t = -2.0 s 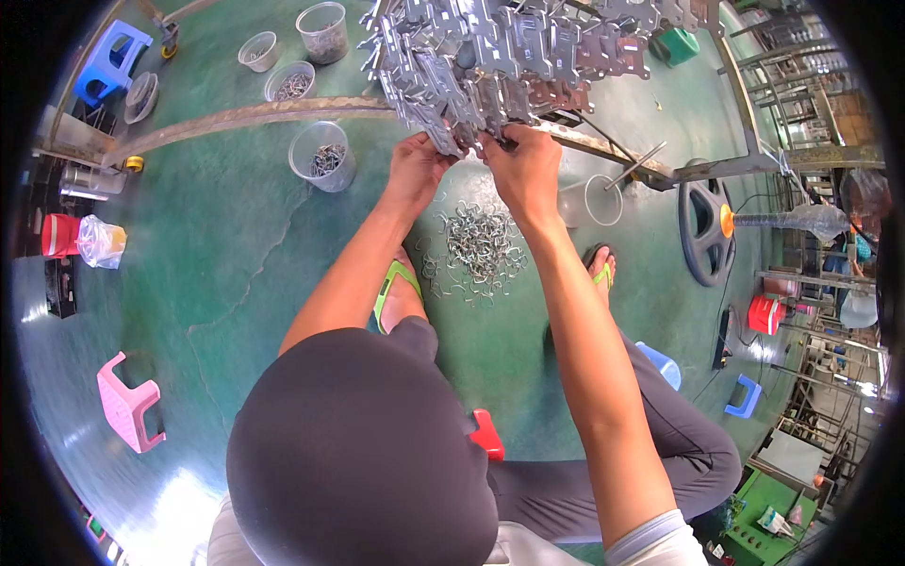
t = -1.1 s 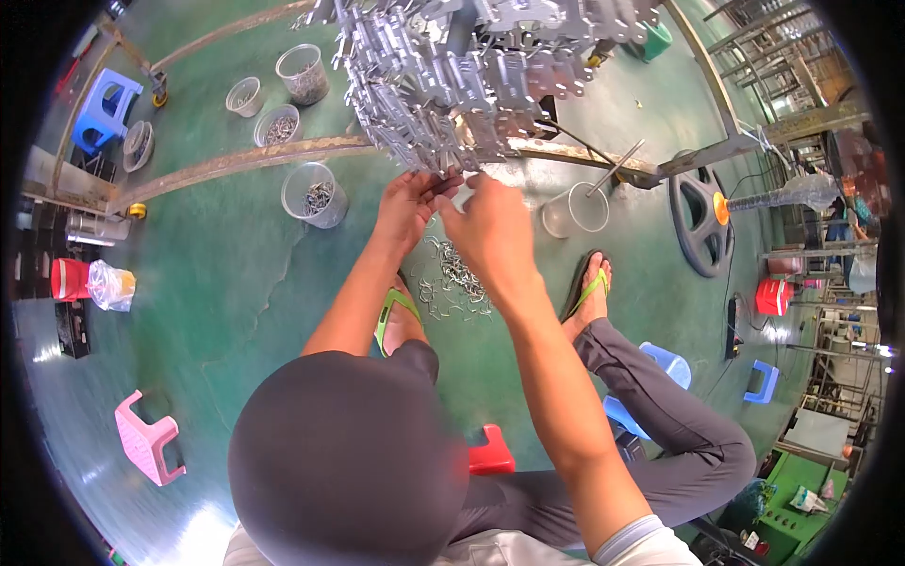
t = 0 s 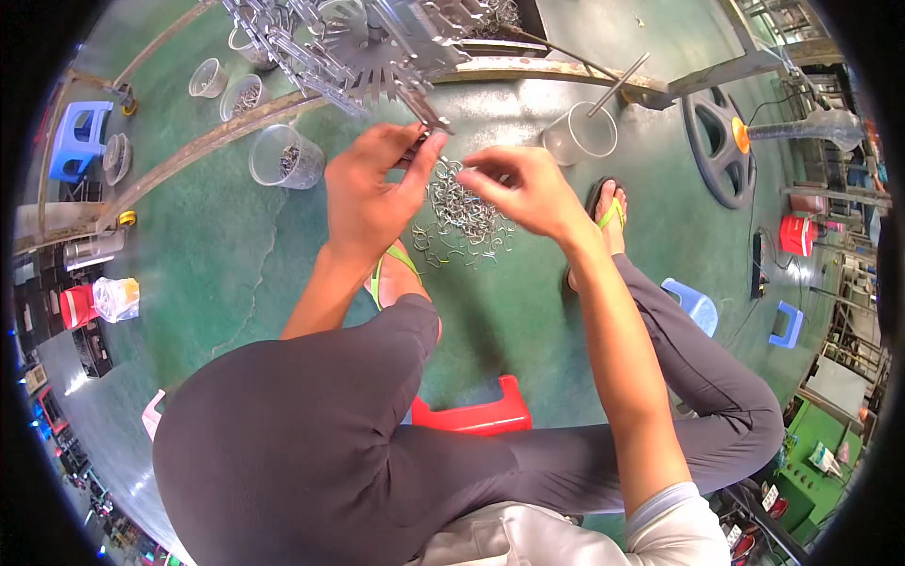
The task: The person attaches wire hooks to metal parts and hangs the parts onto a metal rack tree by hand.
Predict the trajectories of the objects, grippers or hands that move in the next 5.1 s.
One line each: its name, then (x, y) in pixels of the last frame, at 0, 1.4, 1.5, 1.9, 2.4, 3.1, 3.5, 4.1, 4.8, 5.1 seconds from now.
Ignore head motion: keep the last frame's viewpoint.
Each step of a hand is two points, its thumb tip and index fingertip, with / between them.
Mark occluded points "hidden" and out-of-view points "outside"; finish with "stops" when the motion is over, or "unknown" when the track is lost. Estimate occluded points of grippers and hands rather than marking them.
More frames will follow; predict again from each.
flat silver metal plate: (421, 125) (403, 143) (401, 142) (412, 137) (405, 110) (412, 92) (425, 97) (437, 168) (432, 153) (406, 154)
small curved wire hook: hidden (428, 154) (425, 156) (409, 157) hidden hidden hidden hidden hidden hidden
left hand: (436, 145)/(426, 139) (397, 134)/(395, 124) (397, 133)/(395, 126) (404, 166)/(402, 146) (403, 143)/(403, 131) (359, 105)/(385, 105) (377, 114)/(397, 111) (413, 182)/(409, 150) (438, 186)/(431, 142) (423, 185)/(413, 142)
right hand: (466, 176)/(470, 167) (444, 164)/(446, 153) (438, 167)/(440, 155) (425, 153)/(425, 141) (406, 130)/(414, 123) (404, 110)/(415, 114) (411, 112)/(431, 123) (437, 189)/(451, 179) (454, 190)/(448, 176) (510, 220)/(511, 209)

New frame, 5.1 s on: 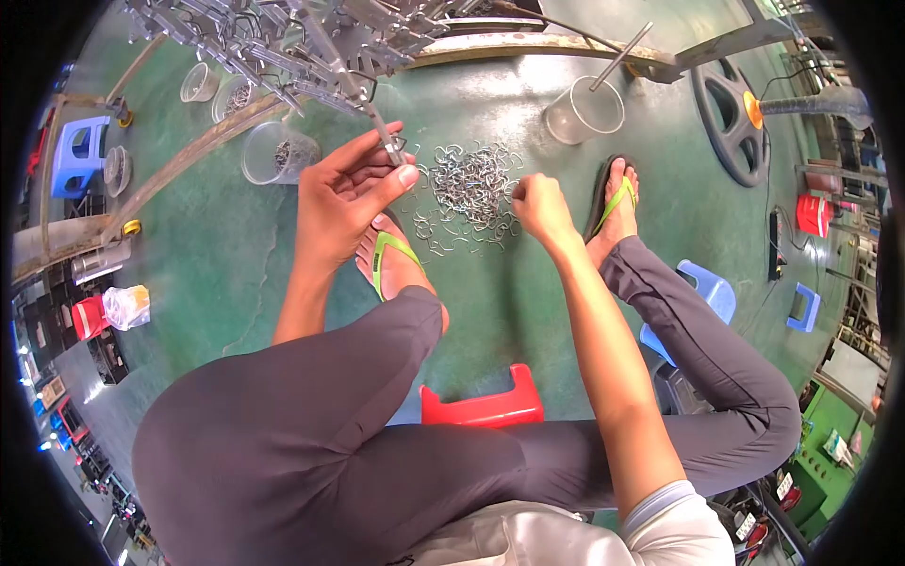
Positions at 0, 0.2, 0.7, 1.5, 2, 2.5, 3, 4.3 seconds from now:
flat silver metal plate: (389, 140) (393, 143) (381, 143) (360, 138) (367, 140) (368, 140) (353, 140) (382, 151)
left hand: (409, 171)/(397, 127) (413, 175)/(401, 130) (414, 179)/(398, 133) (396, 172)/(382, 131) (398, 172)/(384, 131) (397, 171)/(383, 129) (385, 172)/(370, 129) (404, 171)/(393, 130)
right hand: (515, 202)/(516, 190) (486, 207)/(483, 188) (469, 226)/(478, 210) (467, 234)/(459, 195) (470, 239)/(461, 207) (463, 166)/(460, 165) (476, 152)/(479, 154) (436, 182)/(443, 168)

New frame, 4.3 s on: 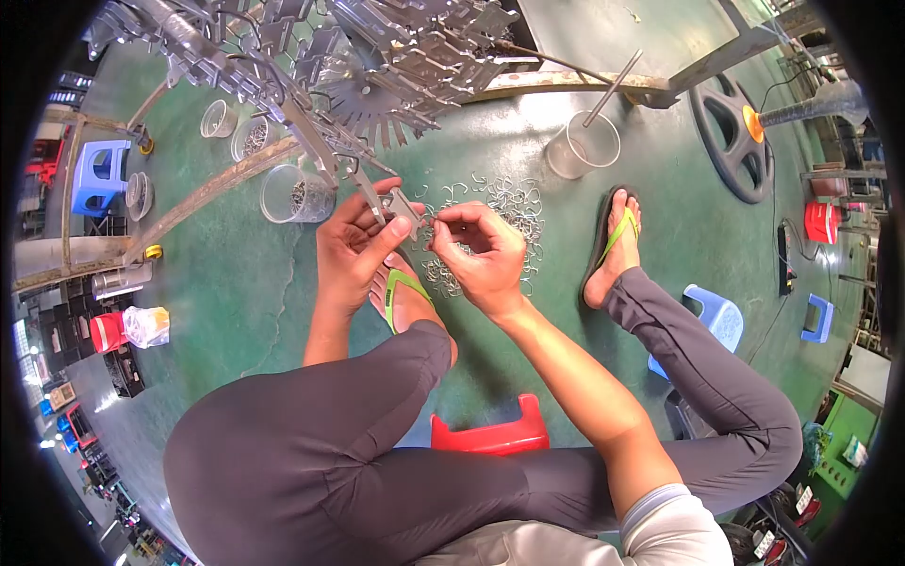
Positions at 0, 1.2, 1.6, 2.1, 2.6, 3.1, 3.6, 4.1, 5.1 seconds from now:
flat silver metal plate: (386, 202) (400, 168) (405, 131) (419, 137) (418, 144) (424, 200) (385, 202) (383, 198) (379, 213)
small curved wire hook: (430, 219) (396, 181) hidden hidden hidden hidden hidden hidden hidden
left hand: (405, 222)/(396, 182) (403, 198)/(399, 188) (368, 156)/(379, 144) (375, 149)/(393, 145) (378, 159)/(391, 155) (404, 212)/(404, 181) (407, 221)/(402, 191) (410, 234)/(409, 194) (404, 239)/(400, 198)
right hand: (437, 229)/(443, 216) (399, 184)/(406, 175) (400, 147)/(418, 143) (413, 154)/(428, 158) (408, 158)/(426, 159) (419, 224)/(434, 209) (422, 240)/(422, 238) (488, 159)/(468, 138) (523, 261)/(533, 261)

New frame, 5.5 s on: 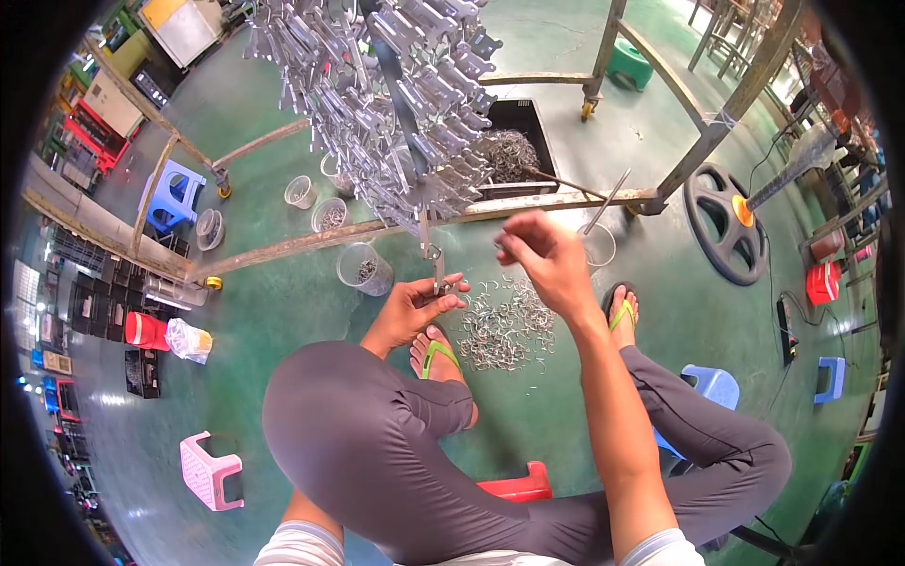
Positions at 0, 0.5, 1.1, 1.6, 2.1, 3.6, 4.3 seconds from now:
flat silver metal plate: (441, 276) (440, 277) (440, 284) (428, 278) (416, 276) hidden hidden
left hand: (453, 299)/(460, 276) (450, 304)/(457, 282) (451, 310)/(460, 287) (441, 305)/(448, 283) (430, 304)/(433, 283) (407, 101)/(366, 129) (357, 150)/(326, 184)
right hand: (508, 238)/(506, 231) (447, 90)/(435, 76) outside outside/(349, 3) (314, 16)/(340, 20) (419, 9)/(452, 35) (453, 308)/(456, 306)

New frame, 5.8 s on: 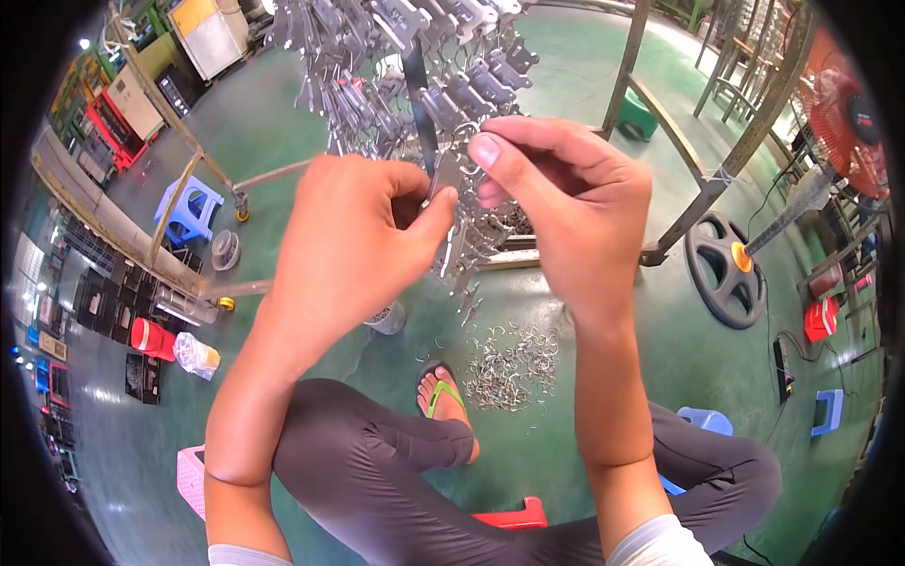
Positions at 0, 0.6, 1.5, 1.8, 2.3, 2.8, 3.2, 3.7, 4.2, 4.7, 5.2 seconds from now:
flat silver metal plate: (450, 181) (455, 181) (473, 121) (465, 116) (473, 127) (489, 150) (450, 146) hidden hidden hidden hidden
small curved wire hook: (465, 136) (458, 113) hidden hidden (471, 46) (475, 63) (443, 79) hidden hidden hidden hidden
left hand: (440, 199)/(409, 224) (454, 204)/(417, 222) (401, 31)/outside (381, 41)/(391, 1) (405, 60)/(400, 12) (403, 70)/(410, 15) (395, 95)/(378, 53) (465, 326)/(459, 306) (472, 312)/(470, 306) (466, 310)/(463, 304) (458, 313)/(458, 307)
right hand: (489, 145)/(491, 128) (469, 129)/(474, 116) (490, 63)/(486, 55) (483, 54)/(477, 48) (495, 50)/(483, 43) (505, 66)/(493, 58) (473, 79)/(463, 85) (462, 79)/(446, 86) (522, 273)/(533, 280) (531, 430)/(534, 426) (489, 323)/(489, 315)

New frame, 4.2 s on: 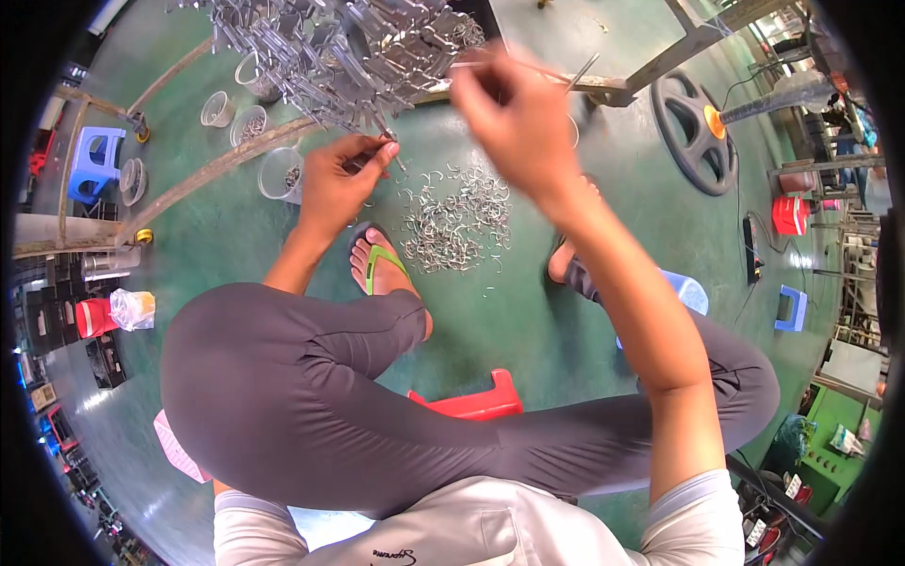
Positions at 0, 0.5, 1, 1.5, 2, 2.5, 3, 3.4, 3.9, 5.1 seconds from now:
flat silver metal plate: (392, 144) (385, 148) (381, 152) (386, 151) (394, 154) (385, 145) (371, 129) (382, 110) (394, 119) (392, 118)
left hand: (392, 151)/(389, 145) (383, 150)/(380, 144) (373, 156)/(374, 148) (369, 151)/(370, 148) (373, 151)/(372, 151) (383, 169)/(379, 157) (374, 152)/(372, 146) (379, 148)/(385, 140) (364, 130)/(381, 128) (368, 135)/(382, 128)
right hand: (457, 77)/(475, 89) (488, 292)/(492, 287) (418, 164)/(416, 154) (414, 167)/(415, 160) (409, 161)/(413, 155) (392, 156)/(395, 152) (375, 142)/(381, 136) (378, 121)/(393, 124) (392, 128)/(404, 133) (389, 130)/(400, 129)

